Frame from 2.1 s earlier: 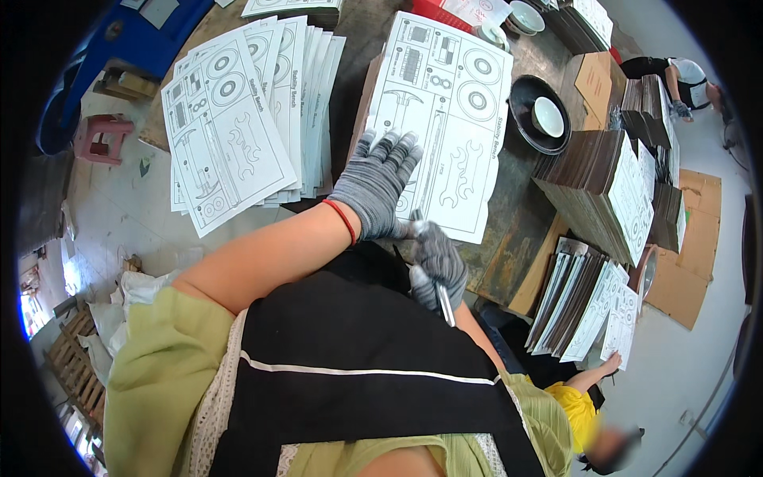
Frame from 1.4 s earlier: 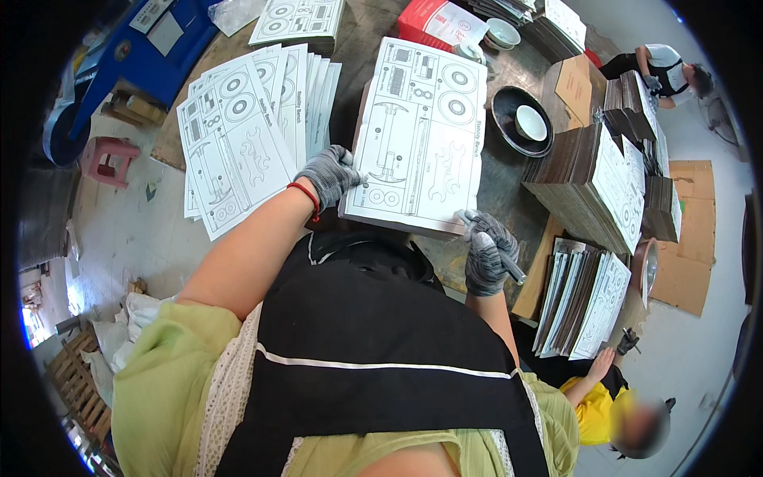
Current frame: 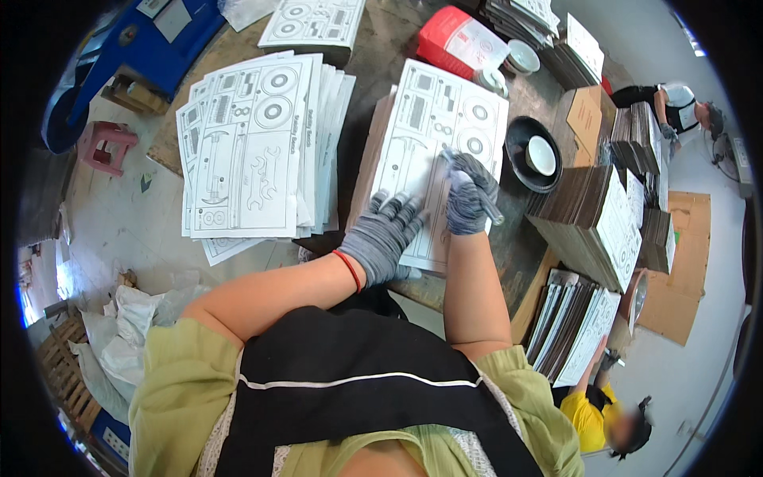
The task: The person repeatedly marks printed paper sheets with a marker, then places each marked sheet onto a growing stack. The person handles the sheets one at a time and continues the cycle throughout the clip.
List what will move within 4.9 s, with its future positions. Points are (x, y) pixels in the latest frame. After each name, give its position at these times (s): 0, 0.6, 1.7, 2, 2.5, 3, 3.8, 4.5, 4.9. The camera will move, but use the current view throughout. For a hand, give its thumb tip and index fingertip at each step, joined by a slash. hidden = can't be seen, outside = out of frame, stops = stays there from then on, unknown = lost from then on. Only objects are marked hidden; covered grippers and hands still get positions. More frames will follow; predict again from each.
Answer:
silver marker pen: (473, 187) (467, 302) (492, 240) (482, 190) (430, 318) (547, 302) (476, 249) (467, 255) (451, 250)
left hand: (414, 270)/(423, 209) (411, 259)/(414, 202) (319, 237)/(319, 196) (411, 273)/(423, 211) (406, 264)/(413, 201) (404, 258)/(401, 204) (363, 213)/(355, 201) (368, 216)/(355, 201) (388, 213)/(381, 194)
right hand: (457, 168)/(451, 161) (452, 293)/(443, 290) (484, 230)/(472, 214) (468, 171)/(461, 163) (410, 302)/(409, 297) (550, 293)/(536, 303) (466, 254)/(474, 244) (456, 259)/(475, 244) (445, 260)/(455, 244)

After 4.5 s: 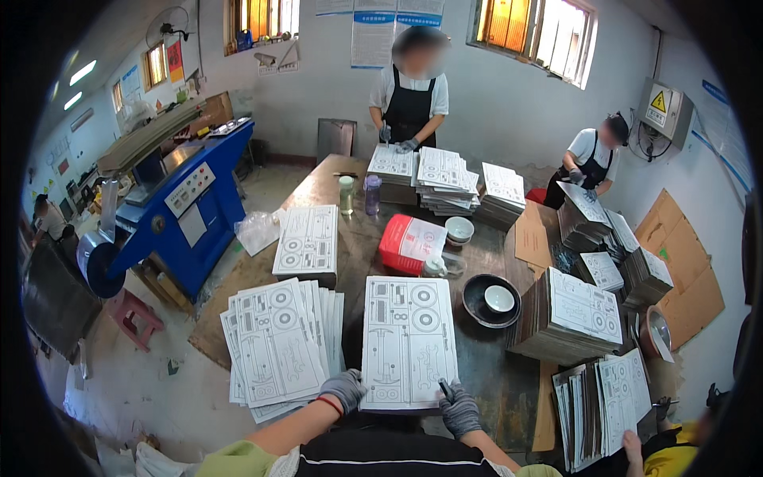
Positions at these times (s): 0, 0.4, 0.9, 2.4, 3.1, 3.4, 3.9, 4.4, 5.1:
silver marker pen: (448, 392) (434, 394) (444, 391) (408, 428) (470, 403) (466, 398) (432, 340) (418, 400) (514, 388)
white sheet with tool drawings: (409, 341) (402, 332) (259, 331) (274, 346) (274, 346) hidden hidden hidden hidden
white sheet with tool drawings: hidden hidden (396, 342) (396, 342) (389, 337) (264, 341) (275, 347) stops
left hand: (367, 387)/(357, 380) (376, 378)/(370, 368) (233, 371)/(227, 357) (394, 397)/(383, 359) (342, 366)/(338, 356) (224, 369)/(219, 357) (411, 410)/(404, 366) (402, 398)/(394, 361) (407, 400)/(395, 372)
right hand: (440, 398)/(453, 383) (431, 401)/(437, 389) (441, 395)/(442, 383) (394, 427)/(395, 423) (461, 398)/(455, 395) (452, 398)/(450, 394) (422, 335)/(418, 329) (404, 387)/(399, 379) (516, 385)/(505, 384)

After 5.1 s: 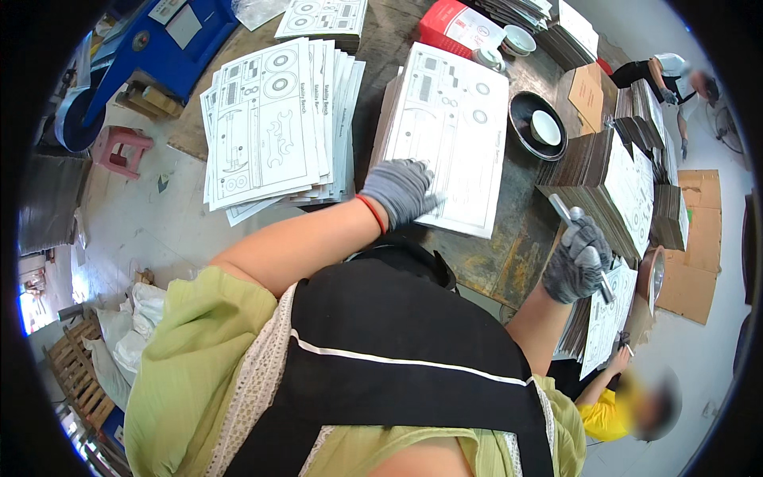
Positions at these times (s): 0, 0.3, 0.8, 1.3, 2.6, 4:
silver marker pen: (582, 248) (521, 223) (500, 213) (489, 210) (469, 239) (487, 138)
white sheet with tool drawings: (448, 137) (446, 139) (365, 95) (259, 119) (259, 119) hidden
left hand: (434, 207)/(424, 165) (389, 189)/(372, 177) (274, 155)/(276, 139) (378, 211)/(391, 154) (424, 204)/(414, 143) (424, 219)/(422, 151)
right hand: (586, 246)/(571, 236) (507, 210)/(508, 212) (483, 204)/(477, 204) (469, 198)/(466, 190) (445, 229)/(448, 230) (488, 128)/(476, 123)

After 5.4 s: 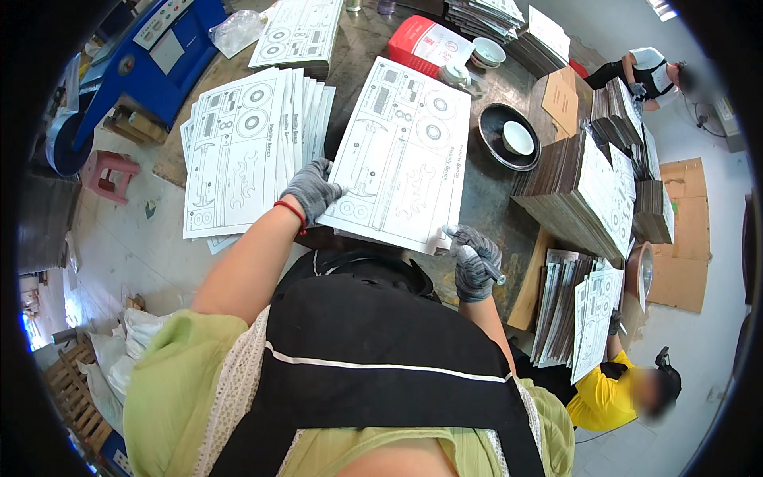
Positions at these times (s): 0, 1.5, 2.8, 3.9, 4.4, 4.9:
silver marker pen: (475, 255) (478, 228) (420, 277) (458, 172) (437, 168) (417, 263)
white sheet with tool drawings: (399, 155) (240, 153) (240, 153) hidden hidden hidden
left hand: (339, 189)/(333, 170) (260, 195)/(244, 157) (392, 247)/(393, 189) (400, 245)/(404, 185) (403, 246)/(399, 187) (395, 237)/(394, 184)
right hand: (461, 248)/(453, 240) (466, 217)/(459, 210) (404, 269)/(404, 265) (461, 162)/(448, 155) (420, 154)/(416, 147) (405, 262)/(403, 249)

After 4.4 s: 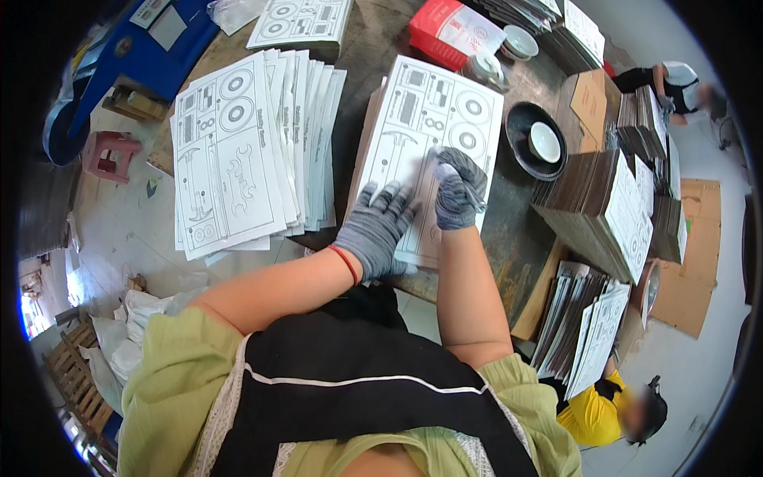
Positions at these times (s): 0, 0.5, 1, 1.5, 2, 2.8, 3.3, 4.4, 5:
silver marker pen: (460, 182) (428, 292) (548, 301) (499, 263) (484, 198) (437, 291) (552, 290) (467, 176) (428, 296)
white sheet with tool drawings: (430, 157) (430, 157) (443, 188) (221, 153) (220, 153) (220, 153) (220, 153) hidden hidden
white sheet with tool drawings: hidden hidden hidden (430, 162) (430, 162) (430, 162) (433, 174) (224, 156) (224, 156)
left hand: (414, 264)/(414, 198) (406, 252)/(408, 193) (381, 265)/(387, 219) (227, 241)/(233, 210) (408, 260)/(417, 197) (404, 255)/(408, 192) (387, 270)/(396, 233) (404, 261)/(412, 200) (398, 259)/(403, 197)
right hand: (442, 164)/(438, 155) (415, 289)/(414, 275) (557, 296)/(539, 302) (513, 258)/(488, 227) (482, 181)/(470, 173) (420, 280)/(422, 280) (555, 283)/(546, 292) (455, 163)/(451, 152) (405, 281)/(408, 274)

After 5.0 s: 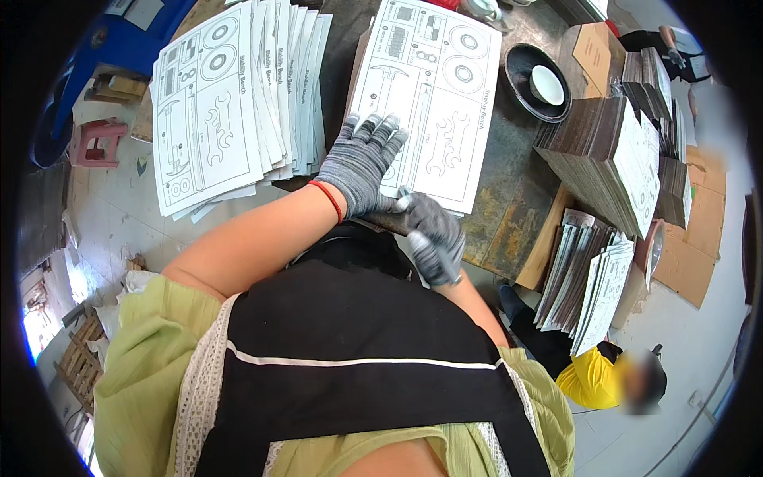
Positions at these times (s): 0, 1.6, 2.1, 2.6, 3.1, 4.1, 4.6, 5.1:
silver marker pen: (430, 237) (492, 123) (444, 163) (501, 239) (546, 235) (439, 152) (446, 267) (550, 257)
white sheet with tool drawings: hidden (428, 91) (428, 91) (427, 110) (208, 47) (212, 104) stops
white sheet with tool drawings: hidden hidden hidden hidden (429, 105) (429, 105) (429, 105) (283, 30)
right hand: (405, 221)/(408, 214) (491, 110)/(475, 101) (420, 155)/(417, 135) (491, 228)/(481, 208) (548, 231)/(536, 230) (416, 141)/(417, 121) (425, 259)/(426, 257) (553, 263)/(538, 255)

